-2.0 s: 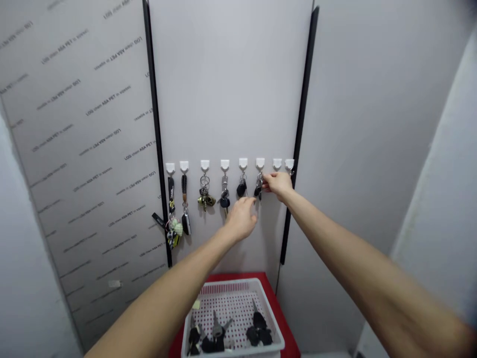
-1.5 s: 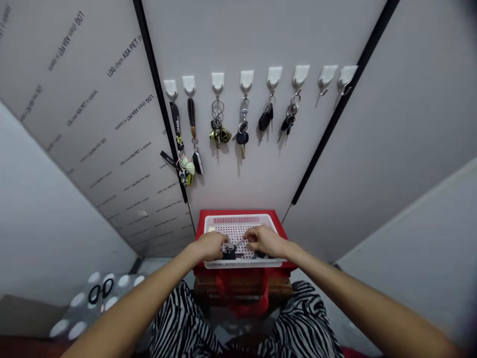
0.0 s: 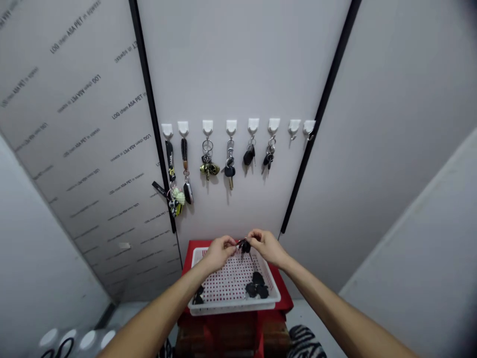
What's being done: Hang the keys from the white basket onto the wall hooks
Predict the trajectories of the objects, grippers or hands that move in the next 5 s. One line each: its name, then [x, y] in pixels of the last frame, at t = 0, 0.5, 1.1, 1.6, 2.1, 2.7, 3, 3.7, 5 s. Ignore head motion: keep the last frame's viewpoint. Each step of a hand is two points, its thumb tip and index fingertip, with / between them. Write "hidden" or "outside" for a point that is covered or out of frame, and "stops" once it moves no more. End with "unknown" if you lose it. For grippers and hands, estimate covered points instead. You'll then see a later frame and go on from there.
black keys with silver clip: [230, 166] [230, 166] [230, 166] [230, 166] [230, 166] [230, 166] [230, 166] [230, 166] [234, 149]
bunch of black-headed keys: [244, 246] [288, 167] [290, 152] stops
bunch of large black-headed keys: [257, 286] [257, 286] [257, 286] [256, 287] [248, 285] [298, 180] [312, 144] [305, 154] [305, 154]
left hand: [235, 249]/[236, 248] [284, 177]/[288, 165] [272, 194]/[277, 181] [242, 290]/[248, 279] [242, 293]/[247, 283] [293, 206]/[293, 184] [318, 172]/[322, 152] [240, 209]/[240, 196] [181, 158]/[181, 158]
right hand: [248, 239]/[248, 244] [291, 160]/[291, 165] [301, 142]/[297, 147] [261, 284]/[256, 279] [252, 278]/[253, 284] [303, 167]/[301, 172] [320, 134]/[319, 137] [272, 205]/[268, 206] [236, 139]/[235, 139]

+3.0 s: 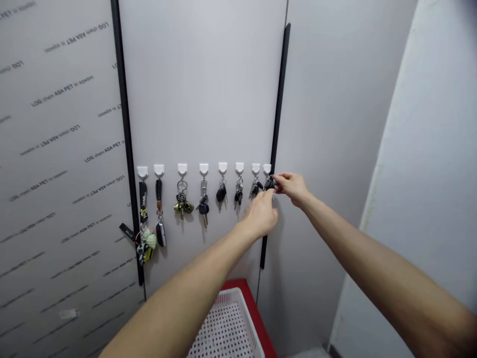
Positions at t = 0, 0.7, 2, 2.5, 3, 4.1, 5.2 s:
lanyard keychain with green bow and lime tag: [145, 237] [145, 237] [150, 239] [133, 204] [153, 233] [196, 317] [196, 317]
car key fob with leather strap: [160, 219] [160, 219] [157, 218] [133, 198] [154, 210] [218, 282] [256, 316]
bunch of brass and dark keys: [183, 203] [183, 203] [183, 203] [180, 205] [181, 186] [211, 320] hidden
black keys with silver clip: [203, 205] [203, 205] [205, 190] [175, 212] [187, 184] [228, 327] hidden
left hand: [274, 210]/[275, 193] [213, 249]/[214, 233] [154, 199]/[154, 199] [144, 165]/[142, 170] [163, 176]/[161, 181] [213, 272]/[215, 258] unknown
right hand: [273, 177]/[273, 179] [243, 241]/[240, 243] [206, 182]/[206, 180] [173, 194]/[178, 195] [180, 169]/[181, 177] [231, 250]/[225, 249] [256, 165]/[250, 166]

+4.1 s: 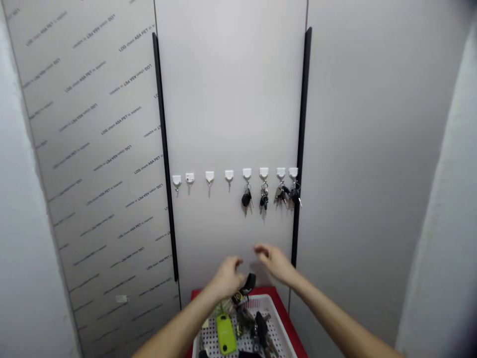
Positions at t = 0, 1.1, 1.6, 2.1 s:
car key fob with leather strap: [248, 285] [274, 325] stops
small set of black-headed keys: [246, 198] hidden hidden [256, 174]
bunch of black-headed keys: [264, 199] hidden hidden [262, 189]
right hand: [261, 255]/[254, 253] [282, 170]/[276, 172] [249, 282]/[264, 292] [305, 193]/[309, 185]

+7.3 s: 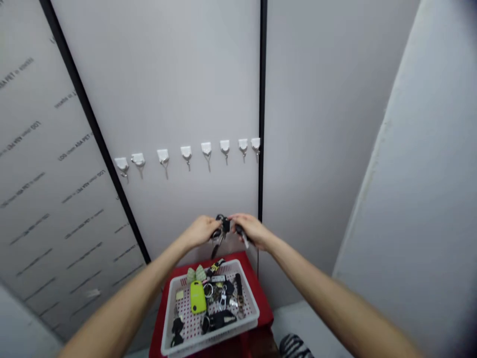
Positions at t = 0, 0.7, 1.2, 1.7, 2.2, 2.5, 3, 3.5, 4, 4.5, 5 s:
lanyard keychain with green bow and lime tag: [198, 288] [198, 288] [198, 288] [198, 288] [198, 288] [198, 288] [199, 287] [200, 287] [199, 283] [191, 288] [199, 298]
left hand: [224, 220]/[215, 235] [213, 304]/[211, 302] [189, 258]/[192, 274] [152, 187]/[160, 218] [155, 197]/[158, 231] [165, 211]/[170, 240] [192, 302]/[192, 278] [191, 293]/[188, 271] [194, 292]/[192, 268] [193, 290]/[191, 278] [199, 305]/[199, 292]
right hand: [234, 219]/[226, 218] [218, 291]/[217, 287] [215, 251]/[216, 272] [194, 176]/[192, 208] [195, 189]/[192, 219] [193, 202]/[193, 231] [205, 303]/[207, 293] [209, 291]/[209, 292] [208, 285]/[206, 287] [210, 292]/[209, 288] [200, 276]/[198, 286]

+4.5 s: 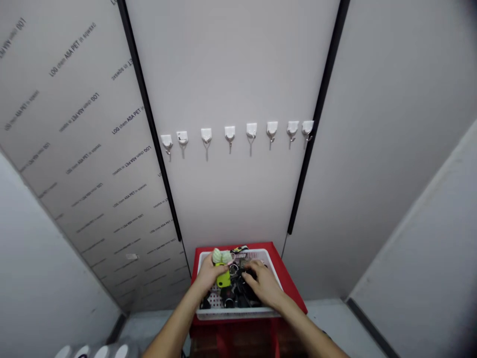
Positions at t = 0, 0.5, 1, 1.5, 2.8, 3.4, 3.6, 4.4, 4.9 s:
lanyard keychain with green bow and lime tag: [222, 266] [233, 278] [229, 276] [227, 267] [228, 266] [216, 250] [206, 238] [174, 175] [174, 179]
left hand: [229, 269]/[225, 258] [242, 284]/[239, 272] [225, 256]/[218, 246] [227, 259]/[226, 252] [223, 249]/[227, 240] [206, 245]/[207, 234] [194, 224]/[200, 218] [160, 156]/[163, 159] [184, 216]/[187, 212]
right hand: [245, 274]/[242, 270] [240, 258]/[237, 267] [235, 255]/[234, 253] [246, 261]/[241, 248] [221, 236]/[219, 243] [220, 225]/[220, 232] [198, 211]/[196, 218] [167, 152]/[167, 157] [207, 213]/[203, 209]

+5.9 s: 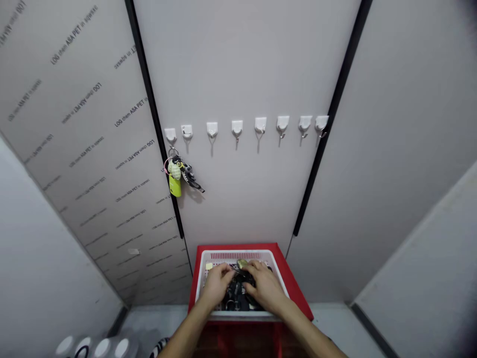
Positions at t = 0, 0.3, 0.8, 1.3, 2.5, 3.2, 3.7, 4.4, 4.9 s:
bunch of brass and dark keys: hidden hidden hidden [222, 270] [216, 205] [191, 152] [193, 167] stops
left hand: [232, 272]/[234, 277] [233, 285]/[235, 272] [234, 292]/[236, 286] [229, 257]/[226, 258] [209, 202]/[215, 191] [182, 137]/[183, 131] [195, 186]/[195, 172] [237, 289]/[239, 280] [230, 287]/[235, 277]
right hand: [247, 284]/[241, 271] [250, 282]/[245, 280] [250, 284]/[243, 274] [242, 263]/[235, 256] [213, 184]/[212, 187] [185, 128]/[181, 127] [205, 170]/[201, 162] [248, 281]/[242, 274] [273, 298]/[265, 287]

